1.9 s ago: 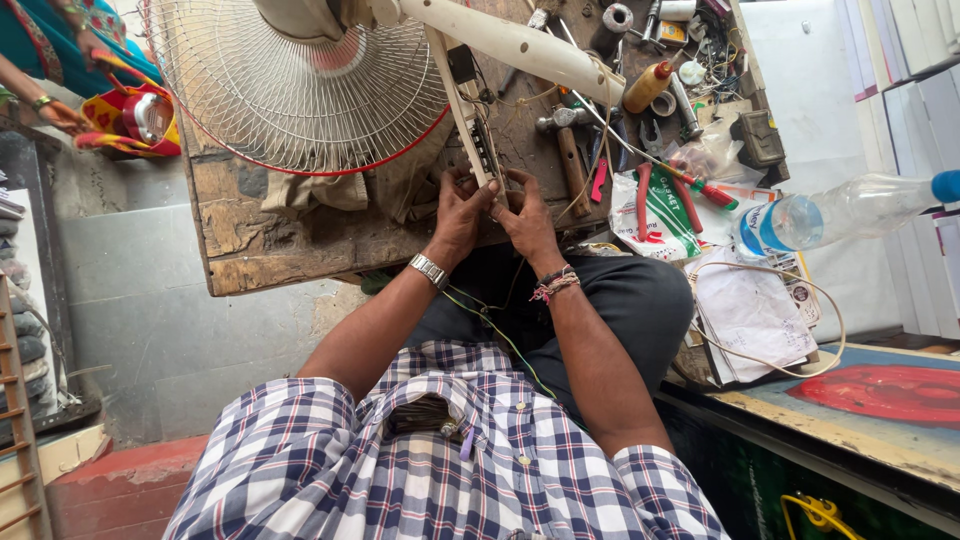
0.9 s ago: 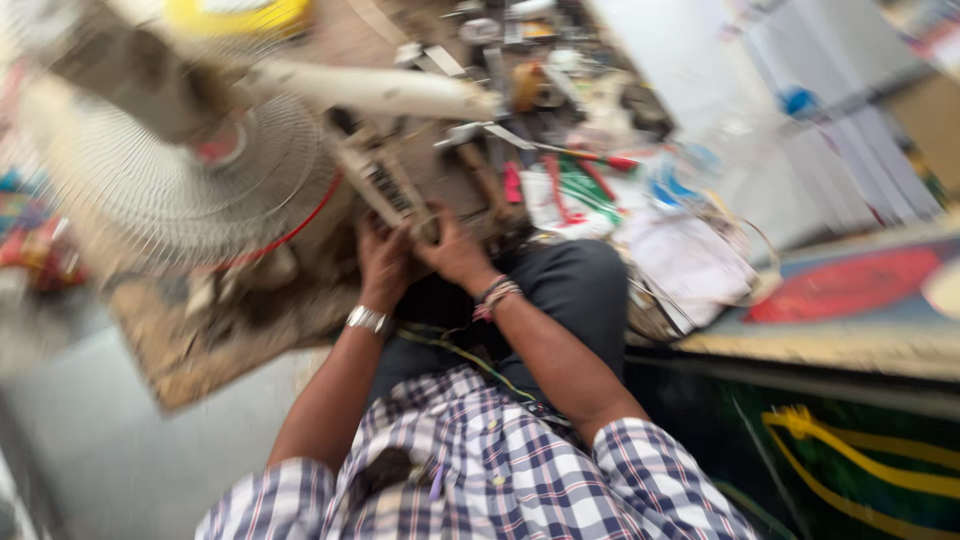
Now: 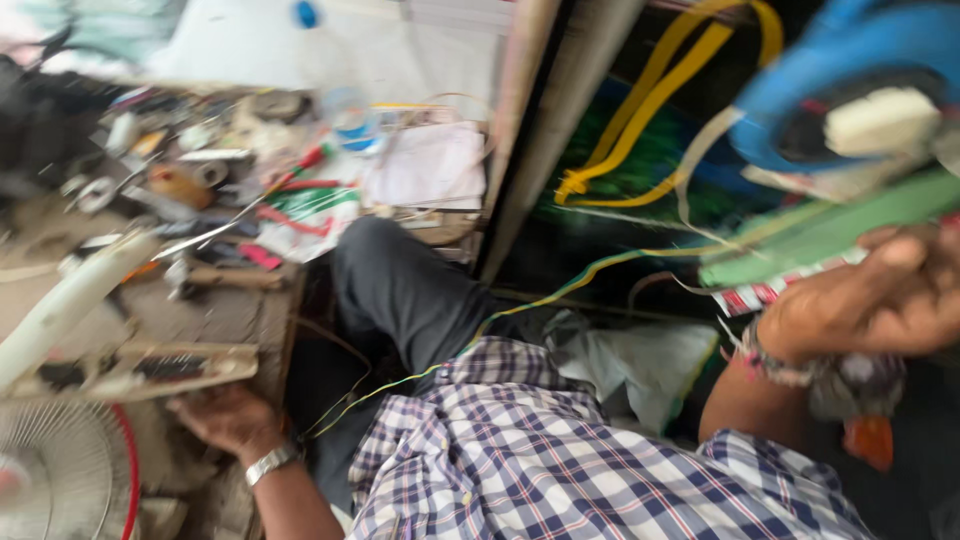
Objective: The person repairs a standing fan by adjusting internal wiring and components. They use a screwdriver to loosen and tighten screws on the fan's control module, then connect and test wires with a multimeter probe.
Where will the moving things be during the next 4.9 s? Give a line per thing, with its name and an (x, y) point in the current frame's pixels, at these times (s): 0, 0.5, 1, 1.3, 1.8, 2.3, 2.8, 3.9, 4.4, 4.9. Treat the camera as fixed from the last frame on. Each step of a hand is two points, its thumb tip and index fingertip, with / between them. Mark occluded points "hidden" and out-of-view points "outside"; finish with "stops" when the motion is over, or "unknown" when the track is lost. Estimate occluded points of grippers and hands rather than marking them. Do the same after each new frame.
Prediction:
orange-handled screwdriver: (138, 273) (138, 273) (138, 273) (138, 273) (138, 273) (138, 273) outside (66, 165) (65, 182) (72, 180)
cream plastic fan control cover: (138, 375) (168, 370) (100, 346) (55, 315) (34, 266) (10, 278) (4, 276) (24, 268) stops
left hand: (166, 403)/(160, 367) (186, 403)/(172, 358) (122, 368)/(125, 352) (25, 343)/(21, 335) (17, 270)/(2, 268) (0, 279)/outside outside outside/(0, 258) outside/(1, 264) outside
right hand: (916, 239)/(900, 232) (833, 173)/(886, 163) (772, 181)/(773, 180) (298, 95)/(289, 66) (27, 143)/(11, 138) (28, 146)/(15, 135) outside outside (5, 197)/outside (17, 194)/outside

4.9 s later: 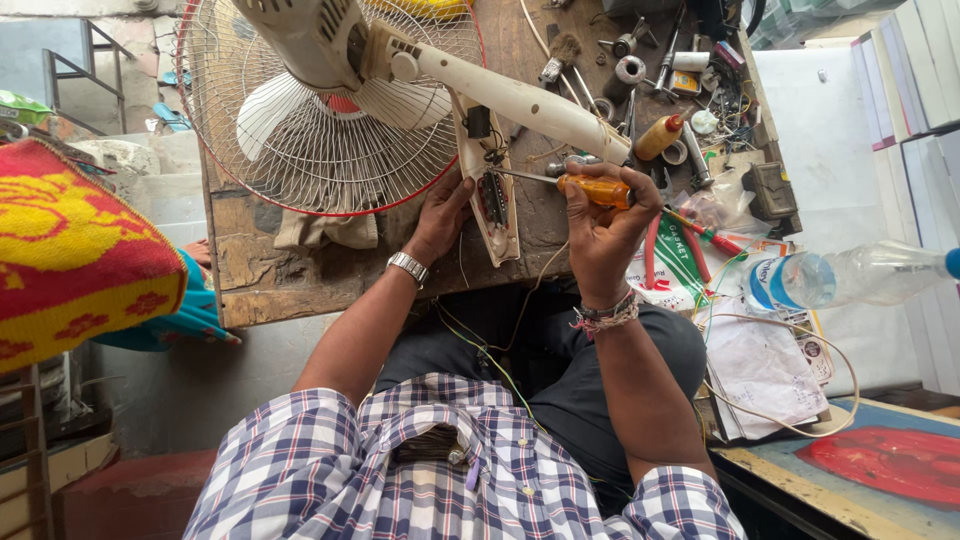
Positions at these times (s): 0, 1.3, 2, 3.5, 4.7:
orange-handled screwdriver: (591, 189) (558, 198) (554, 196) (582, 202) (594, 198)
cream plastic fan control cover: (486, 175) (473, 189) (473, 194) (483, 200) (489, 200)
left hand: (481, 164)/(493, 145) (468, 183)/(483, 162) (470, 185)/(482, 165) (482, 194)/(489, 166) (491, 195)/(493, 181)
right hand: (569, 189)/(619, 170) (547, 196)/(561, 173) (553, 202)/(567, 186) (591, 185)/(610, 167) (590, 189)/(604, 172)

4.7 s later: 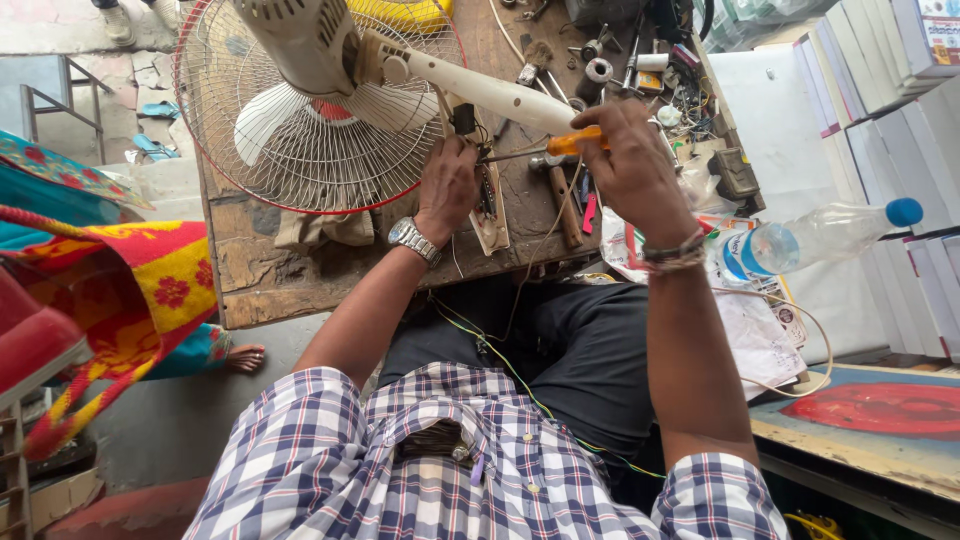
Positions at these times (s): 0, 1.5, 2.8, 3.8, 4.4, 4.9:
orange-handled screwdriver: (574, 141) (671, 202) (603, 219) (590, 226) (573, 223) (573, 210)
left hand: (478, 158)/(479, 144) (567, 194)/(560, 202) (515, 206)/(506, 175) (509, 211)/(478, 182) stops
right hand: (571, 130)/(582, 115) (678, 212)/(690, 209) (601, 221)/(630, 202) (586, 226)/(612, 211) (571, 233)/(589, 208) (571, 213)/(594, 187)

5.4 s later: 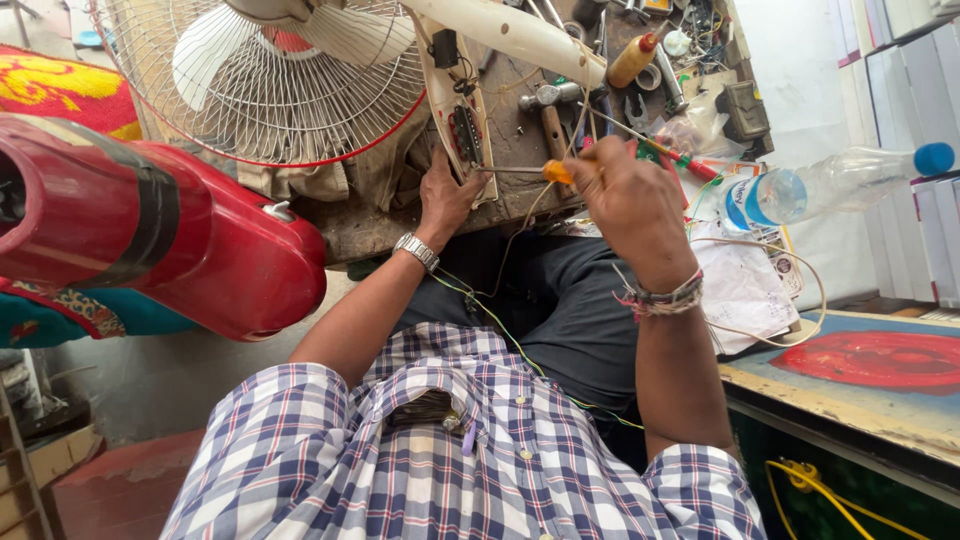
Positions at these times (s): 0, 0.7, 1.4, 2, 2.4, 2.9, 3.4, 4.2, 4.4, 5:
orange-handled screwdriver: (564, 171) (574, 163) (557, 165) (543, 150) (534, 147) (534, 144) (541, 135) (645, 98) (786, 104) (702, 109)
black push-button switch module: (465, 135) (465, 135) (465, 135) (465, 135) (465, 135) (465, 135) (465, 135) (477, 25) outside outside
cream plastic fan control cover: (456, 108) (455, 103) (451, 101) (447, 89) (443, 88) (443, 83) (441, 73) (458, 29) (457, 17) (470, 5)
left hand: (496, 164)/(462, 132) (494, 156)/(458, 119) (477, 175)/(482, 153) (477, 158)/(475, 147) (472, 156)/(474, 144) (472, 150)/(475, 138) (469, 145)/(473, 133) (493, 115)/(487, 99) (503, 104)/(499, 99) (506, 91)/(512, 65)
right hand: (575, 175)/(590, 164) (568, 165)/(590, 138) (554, 172)/(557, 136) (559, 147)/(566, 133) (541, 132)/(546, 115) (536, 144)/(533, 117) (532, 137)/(544, 103) (671, 108)/(670, 84) (796, 96)/(816, 83) (719, 89)/(722, 72)

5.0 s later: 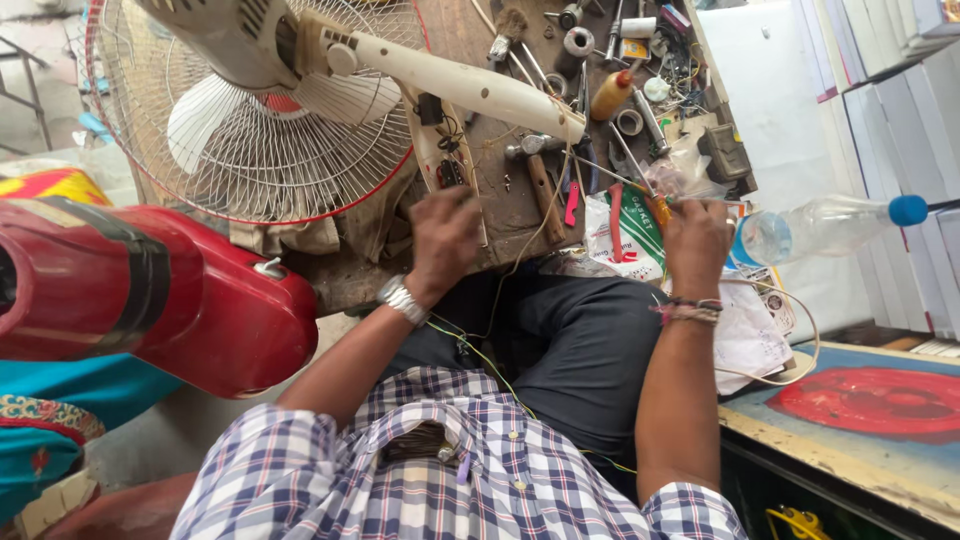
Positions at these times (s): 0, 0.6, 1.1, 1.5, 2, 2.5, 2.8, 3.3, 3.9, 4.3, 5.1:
orange-handled screwdriver: (662, 212) (687, 237) stops
black push-button switch module: (450, 177) (466, 186) (472, 186) (471, 183) (497, 163) (503, 166) (503, 171) (533, 167) (534, 174) (516, 180) (494, 180)
cream plastic fan control cover: (441, 153) (445, 162) (445, 156) (443, 157) (458, 153) (459, 152) (458, 152) (463, 160) (463, 162) (457, 155) (472, 152)
left hand: (477, 217)/(481, 198) (457, 184)/(457, 166) (465, 189)/(462, 168) (465, 189)/(468, 161) (463, 181)/(453, 163) (483, 181)/(478, 167) (478, 182)/(480, 166) (478, 181)/(485, 173) (485, 189)/(492, 179) (481, 173)/(490, 176) (476, 178)/(481, 172)
right hand: (670, 206)/(672, 193) (454, 203)/(479, 193) (458, 195)/(484, 191) (463, 198)/(481, 192) (498, 171)/(485, 188) (500, 178)/(490, 196) (497, 189)/(487, 196) (539, 171)/(509, 184) (539, 171)/(509, 189) (506, 203)/(504, 208) (616, 100)/(611, 87)

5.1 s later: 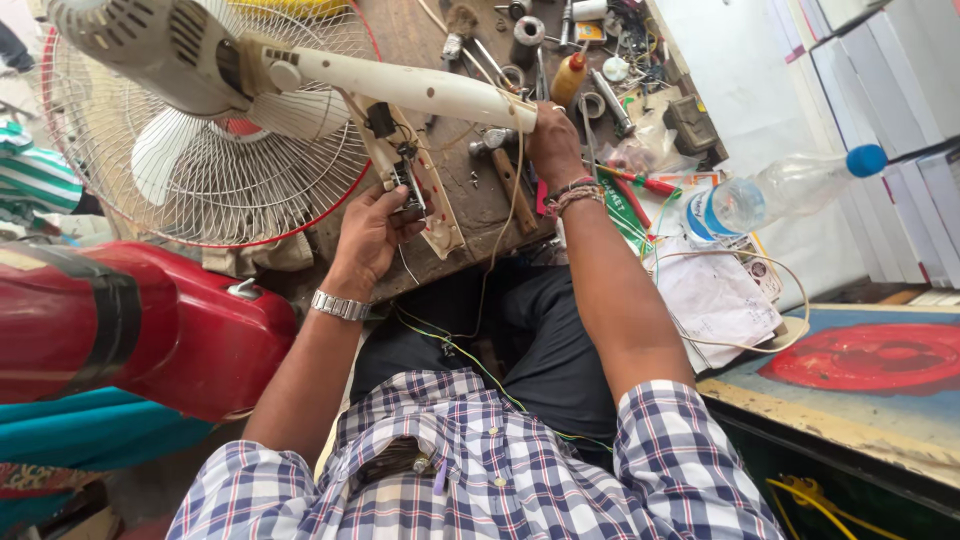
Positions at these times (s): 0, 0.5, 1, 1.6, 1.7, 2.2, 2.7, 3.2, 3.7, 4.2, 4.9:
small green-handled screwdriver: hidden hidden hidden (613, 100) (562, 170) (490, 208) (477, 215) (476, 214) (482, 219) (522, 213) (479, 227)
black push-button switch module: (406, 189) (416, 175) (421, 173) (430, 182) (427, 184) (436, 192) (439, 193) (440, 194) (440, 201) (436, 201) (429, 199)
left hand: (401, 188)/(409, 182) (411, 175)/(420, 171) (409, 169)/(420, 167) (418, 170)/(430, 170) (415, 168)/(427, 171) (427, 165)/(443, 162) (426, 169)/(438, 167) (434, 174)/(442, 170) (434, 179)/(447, 178) (409, 183)/(434, 182) (416, 206)/(436, 205)
right hand: (513, 104)/(507, 93) (506, 81)/(506, 73) (501, 87)/(487, 70) (610, 81)/(622, 74) (540, 165)/(562, 146) (470, 205)/(482, 197) (459, 210)/(465, 200) (457, 210)/(461, 197) (457, 210)/(461, 198) (502, 192)/(506, 170) (449, 212)/(460, 215)

